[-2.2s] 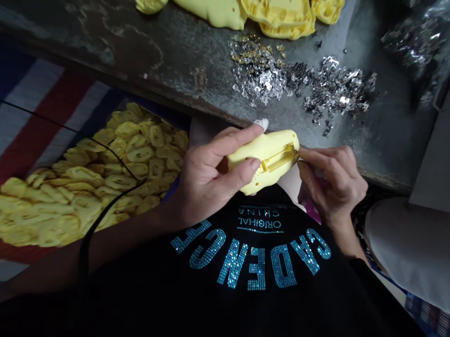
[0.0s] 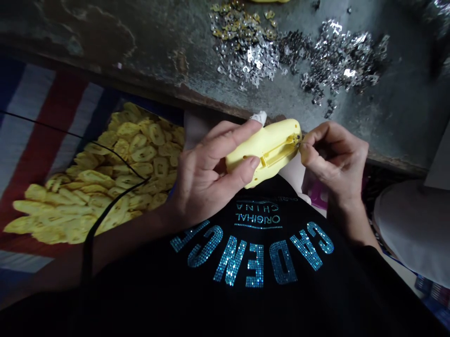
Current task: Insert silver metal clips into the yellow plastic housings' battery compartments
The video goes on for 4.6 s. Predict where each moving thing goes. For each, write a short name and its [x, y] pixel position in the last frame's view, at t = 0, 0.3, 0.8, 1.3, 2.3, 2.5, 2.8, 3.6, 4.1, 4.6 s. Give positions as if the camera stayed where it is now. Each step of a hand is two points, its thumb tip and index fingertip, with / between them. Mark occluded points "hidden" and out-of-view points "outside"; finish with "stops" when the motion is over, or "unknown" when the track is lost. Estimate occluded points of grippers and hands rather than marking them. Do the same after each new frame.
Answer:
yellow plastic housing: [264, 153] [266, 153] [266, 153] [272, 151] [303, 192] [300, 193] [297, 191] [260, 161] [241, 137] [228, 135]
left hand: [255, 165]/[261, 120] [257, 167]/[265, 123] [257, 166]/[267, 124] [268, 178]/[289, 126] [277, 251]/[322, 149] [276, 249]/[325, 156] [276, 244]/[320, 163] [270, 155]/[258, 133] [237, 118]/[239, 119] [223, 116]/[227, 117]
right hand: [298, 147]/[306, 154] [298, 149]/[306, 156] [300, 147]/[306, 153] [288, 150]/[293, 130] [318, 174]/[334, 144] [311, 175]/[335, 147] [306, 172]/[330, 143] [269, 158]/[271, 135] [313, 106]/[308, 104] [292, 93]/[285, 90]

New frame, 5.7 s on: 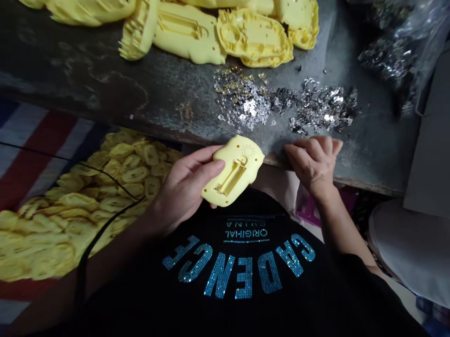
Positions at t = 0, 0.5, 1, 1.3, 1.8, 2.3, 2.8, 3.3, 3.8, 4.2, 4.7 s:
yellow plastic housing: [233, 170] [238, 173] [240, 178] [239, 177] [241, 177] [245, 183] [241, 204] [245, 201] [247, 201] [251, 197] [270, 187]
silver metal clip: hidden hidden hidden hidden [300, 165] [294, 167] [258, 198] [261, 198] [257, 197] [261, 191] hidden
left hand: [231, 161]/[235, 151] [237, 165]/[240, 153] [242, 170]/[243, 157] [239, 169]/[241, 157] [240, 170]/[241, 157] [251, 175]/[238, 170] [251, 184]/[245, 182] [249, 168]/[255, 181] [251, 166]/[259, 182] [250, 167]/[252, 181] [278, 188]/[275, 186]
right hand: [289, 149]/[284, 148] [296, 166]/[290, 165] [287, 147]/[287, 144] [292, 157]/[287, 158] [304, 167]/[301, 167] [294, 167]/[292, 165] [266, 197]/[250, 205] [268, 203]/[257, 206] [267, 204]/[256, 204] [273, 196]/[271, 182] [267, 191]/[273, 155]

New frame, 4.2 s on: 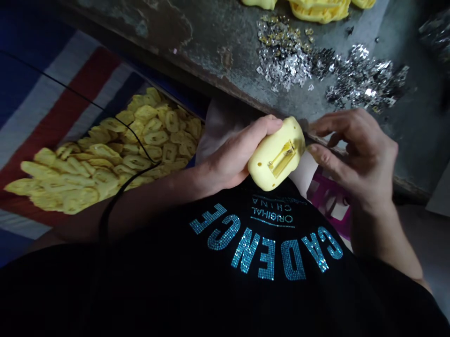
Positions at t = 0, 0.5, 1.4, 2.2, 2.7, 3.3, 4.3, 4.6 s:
yellow plastic housing: [277, 154] [299, 147] [348, 165] [271, 129] [246, 117] [247, 114] stops
silver metal clip: [289, 150] hidden hidden [284, 136] [256, 123] stops
left hand: [283, 121]/[282, 137] [311, 144]/[306, 144] [314, 172]/[361, 156] [261, 134]/[263, 120] [234, 103]/[229, 110] [238, 103]/[229, 107] stops
right hand: [304, 152]/[306, 136] [294, 153]/[306, 116] [348, 187]/[407, 155] [310, 132]/[317, 110] [313, 97]/[304, 91] [310, 106]/[300, 100] [306, 97]/[306, 99] [311, 116]/[312, 124]

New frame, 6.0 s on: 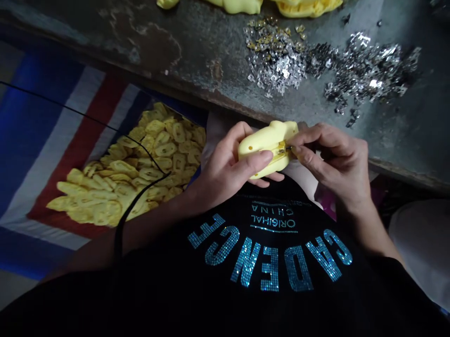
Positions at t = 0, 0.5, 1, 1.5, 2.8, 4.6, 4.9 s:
yellow plastic housing: [267, 148] [269, 156] [266, 153] [263, 154] [284, 159] hidden hidden
yellow plastic housing: [307, 6] [307, 6] [307, 6] [307, 6] [307, 6] outside [291, 169]
left hand: [278, 152]/[256, 148] [286, 168]/[263, 160] [284, 169]/[263, 160] [275, 157]/[262, 152] [293, 187]/[276, 177] [222, 121]/[198, 52] [282, 168]/[266, 157]
right hand: [292, 150]/[288, 149] [287, 152]/[298, 151] [280, 150]/[292, 154] [291, 157]/[280, 156] [288, 159]/[293, 129] [315, 31]/[319, 14] [317, 174]/[310, 149]

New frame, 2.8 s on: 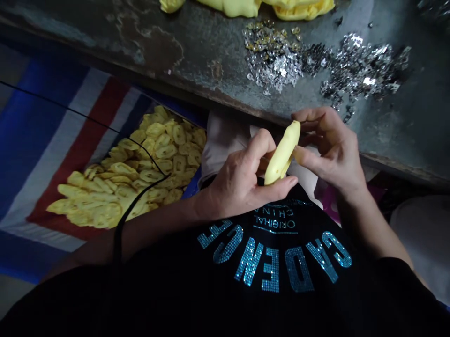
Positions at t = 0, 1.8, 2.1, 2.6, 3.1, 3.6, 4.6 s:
yellow plastic housing: [301, 7] outside [294, 162] [279, 145] [272, 141] [285, 139] [279, 143]
silver metal clip: hidden hidden hidden hidden [340, 120] [320, 139] [310, 136]
left hand: [292, 179]/[275, 168] [222, 117]/[199, 52] [281, 161]/[265, 153] [276, 133]/[253, 129] [261, 131]/[247, 125] [280, 139]/[257, 128] [276, 148]/[251, 134]
right hand: [287, 153]/[291, 123] [309, 30]/[312, 15] [316, 167]/[308, 143] [332, 125]/[326, 124] [340, 123]/[341, 123] [325, 143]/[325, 143] [314, 145]/[305, 143]

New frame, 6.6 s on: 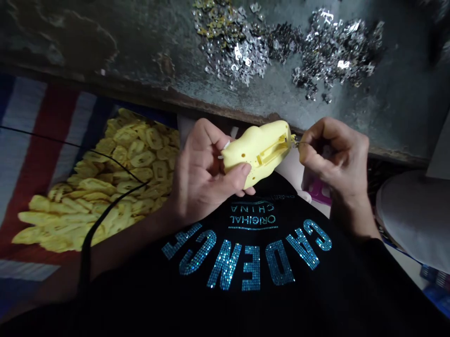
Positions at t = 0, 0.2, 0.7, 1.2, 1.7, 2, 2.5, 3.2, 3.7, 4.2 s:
yellow plastic housing: [257, 154] [258, 153] [258, 151] [256, 149] [266, 151] [285, 172] [298, 201] [252, 159] [215, 137] [205, 135]
left hand: [255, 168]/[227, 153] [252, 165]/[228, 151] [256, 164]/[229, 150] [253, 160]/[225, 146] [263, 180]/[236, 160] [272, 228]/[268, 163] [277, 255]/[314, 173] [263, 154]/[247, 153] [205, 149]/[207, 156] [195, 140]/[196, 147]
right hand: [300, 145]/[305, 154] [294, 141]/[297, 152] [289, 140]/[296, 149] [298, 146]/[291, 146] [287, 147]/[288, 127] [290, 156]/[296, 135] [305, 179]/[318, 151] [265, 172]/[264, 126] [273, 126]/[275, 103] [284, 103]/[283, 102]

